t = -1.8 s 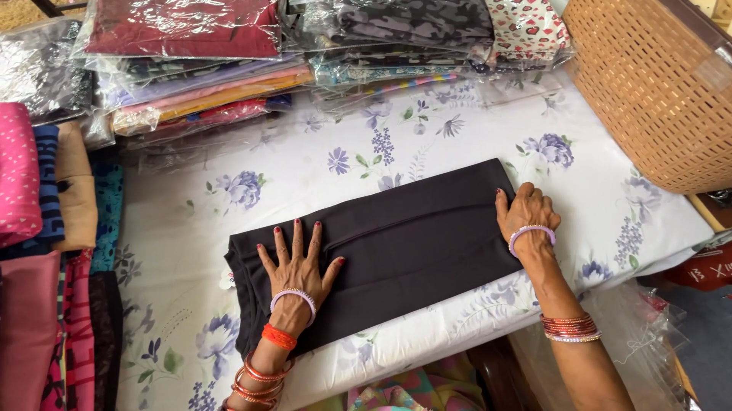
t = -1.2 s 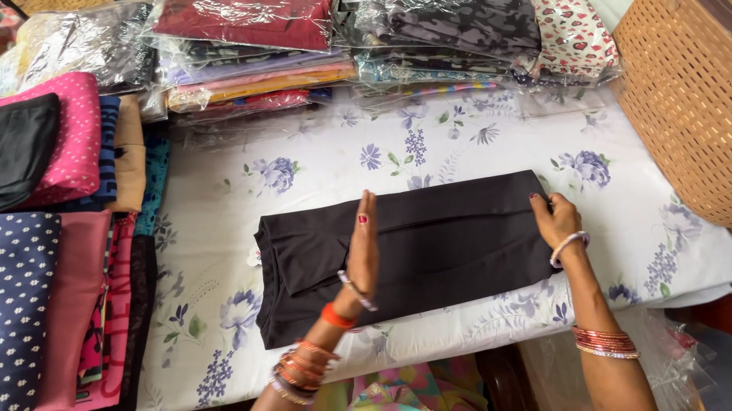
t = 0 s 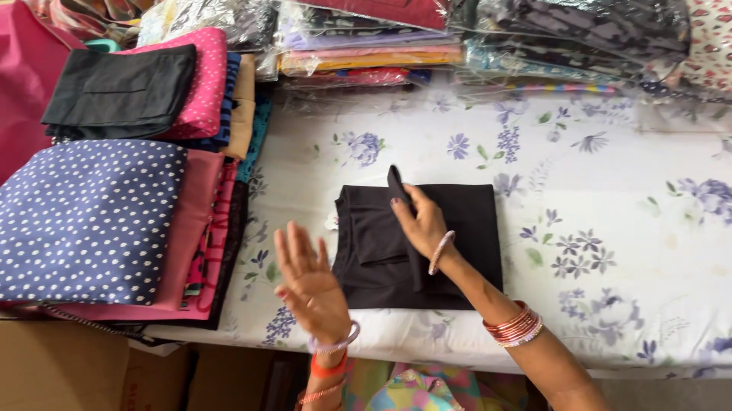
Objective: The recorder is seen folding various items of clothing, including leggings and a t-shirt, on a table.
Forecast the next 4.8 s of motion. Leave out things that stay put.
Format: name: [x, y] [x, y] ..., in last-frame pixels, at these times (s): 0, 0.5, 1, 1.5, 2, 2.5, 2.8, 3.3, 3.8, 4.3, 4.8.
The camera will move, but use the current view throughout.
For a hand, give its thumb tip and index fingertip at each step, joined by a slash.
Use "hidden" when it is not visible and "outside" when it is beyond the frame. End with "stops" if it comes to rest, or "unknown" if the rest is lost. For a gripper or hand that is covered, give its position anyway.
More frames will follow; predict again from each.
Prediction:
black t-shirt: [414, 244] [400, 242] [401, 240] [401, 240] [421, 247] [453, 250] [457, 242] stops
left hand: [280, 289]/[278, 233] [229, 309]/[239, 255] [251, 304]/[256, 256] [463, 317]/[461, 296] [494, 297]/[491, 296] [486, 224]/[485, 220] [437, 206]/[445, 200] [396, 198]/[387, 189] [392, 198]/[384, 191] [390, 195]/[385, 194] [387, 195]/[379, 196]
right hand: [397, 197]/[403, 182] [358, 214]/[374, 197] [350, 224]/[352, 209] [473, 191]/[479, 179] [485, 184]/[489, 172] [511, 189]/[511, 178] [460, 247]/[461, 235] [501, 284]/[520, 260] [573, 293]/[572, 277] [416, 310]/[413, 284] [414, 297]/[410, 287]

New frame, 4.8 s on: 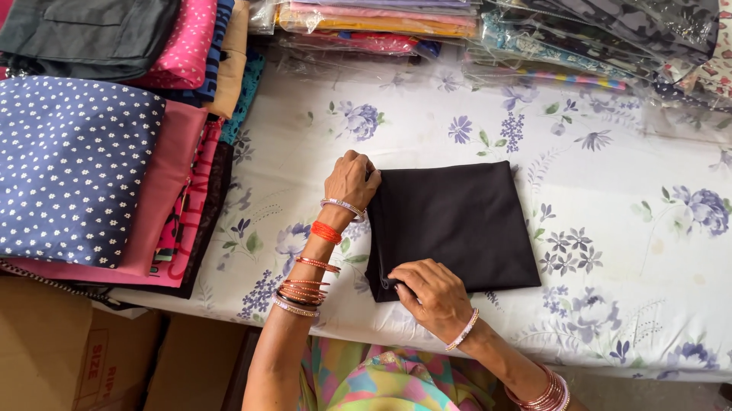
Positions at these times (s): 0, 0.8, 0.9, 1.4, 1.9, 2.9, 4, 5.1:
black t-shirt: [451, 228] [449, 225] [449, 226] [456, 233] [456, 233] [450, 236] [448, 233] [274, 213]
left hand: [378, 174]/[369, 175] [445, 254]/[424, 197] [446, 254]/[424, 197] [451, 203]/[436, 164] [406, 182]/[393, 152] [418, 214]/[386, 181] [391, 215]/[381, 185] [245, 206]/[283, 178]
right hand: [398, 286]/[395, 275] [494, 277]/[511, 233] [502, 282]/[520, 237] [456, 207]/[466, 170] [489, 190]/[513, 157] [498, 210]/[507, 180] [492, 217]/[506, 172] [246, 180]/[264, 102]

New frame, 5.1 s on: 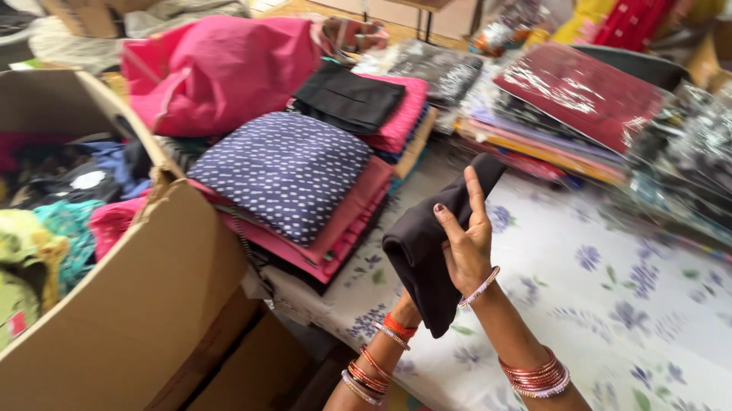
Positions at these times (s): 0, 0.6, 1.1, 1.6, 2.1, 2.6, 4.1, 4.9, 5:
black t-shirt: [430, 245] [302, 163] [266, 164] [248, 165] [264, 162] [262, 156] [265, 159] [256, 159] [259, 166]
left hand: [395, 235]/[430, 227] [308, 193]/[342, 173] [285, 208]/[307, 186] [296, 209]/[316, 183] [311, 254]/[314, 224] [283, 202]/[287, 181] [273, 154]/[265, 132] stops
right hand: [437, 212]/[467, 169] [280, 122]/[301, 70] [226, 135]/[240, 97] [258, 127]/[253, 112] [331, 162]/[329, 128] [350, 159]/[322, 142] [333, 180]/[328, 166] [294, 133]/[270, 111] [299, 126]/[277, 94]

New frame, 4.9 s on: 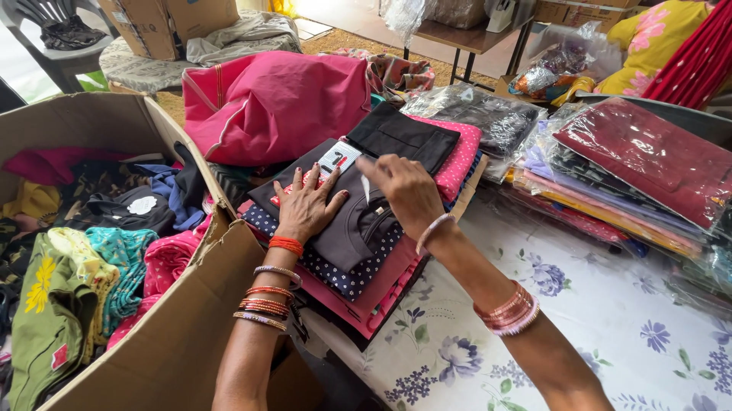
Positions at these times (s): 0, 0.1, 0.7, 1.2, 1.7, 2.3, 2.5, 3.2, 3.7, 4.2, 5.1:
olive green t-shirt: [51, 314] [51, 314] [51, 314] [51, 314] [70, 328] [41, 328] [2, 304] [319, 358] outside outside outside
left hand: [346, 196]/[338, 172] [345, 196]/[338, 171] [350, 203]/[337, 176] [275, 190]/[273, 181] [93, 327]/[27, 326] outside outside unknown
right hand: [384, 182]/[364, 160] [387, 174]/[371, 142] [367, 236]/[371, 197] [410, 281]/[405, 239] [547, 310]/[541, 286] [535, 320]/[526, 306] [533, 322]/[524, 307] [508, 337]/[505, 316] outside outside outside

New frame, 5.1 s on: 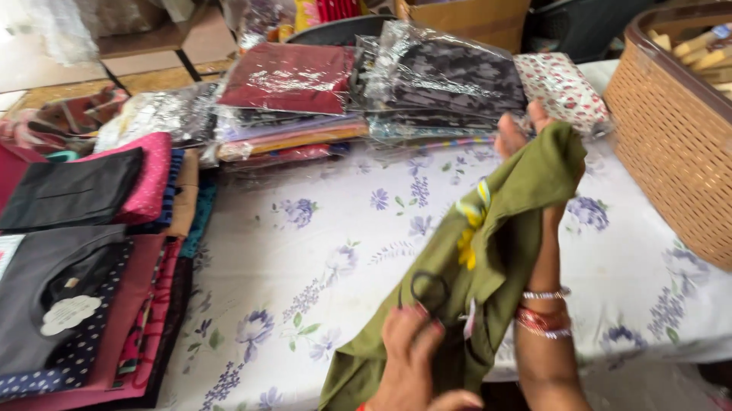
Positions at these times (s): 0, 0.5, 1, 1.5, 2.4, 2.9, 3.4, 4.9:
olive green t-shirt: [469, 263] [596, 239] [660, 265] [423, 242] [376, 250] [391, 250] [438, 288] [425, 252]
left hand: [470, 383]/[427, 309] [470, 265]/[482, 252] [543, 231]/[576, 210] [312, 353]/[315, 340] [308, 356]/[290, 323] [297, 346]/[288, 312] outside/[264, 409] [298, 184]/[292, 170]
right hand: [554, 134]/[540, 119] outside unknown

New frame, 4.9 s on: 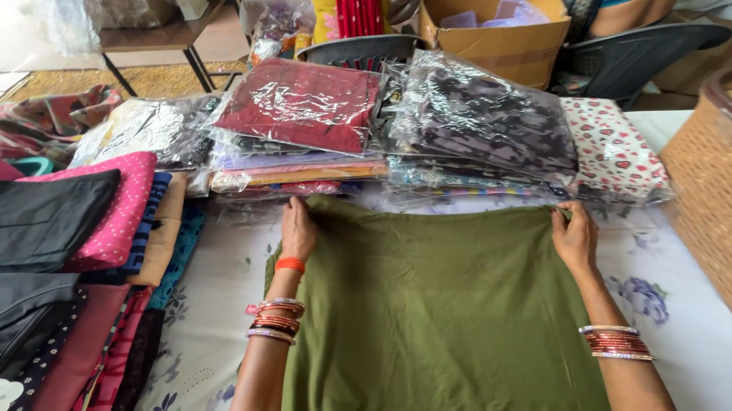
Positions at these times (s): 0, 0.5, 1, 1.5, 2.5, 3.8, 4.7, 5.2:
olive green t-shirt: [440, 308] [433, 314] [433, 314] [428, 321] [422, 314] [428, 324] [414, 326] [429, 310]
left hand: [304, 219]/[299, 203] [268, 236]/[259, 234] [269, 245]/[266, 239] [296, 233]/[284, 230] [322, 221]/[302, 210] [297, 252]/[287, 230] outside outside
right hand: [554, 210]/[562, 206] [542, 225]/[545, 219] [530, 241]/[541, 220] [540, 236]/[570, 229] [529, 226]/[551, 206] [549, 247]/[570, 225] outside outside/[452, 389]

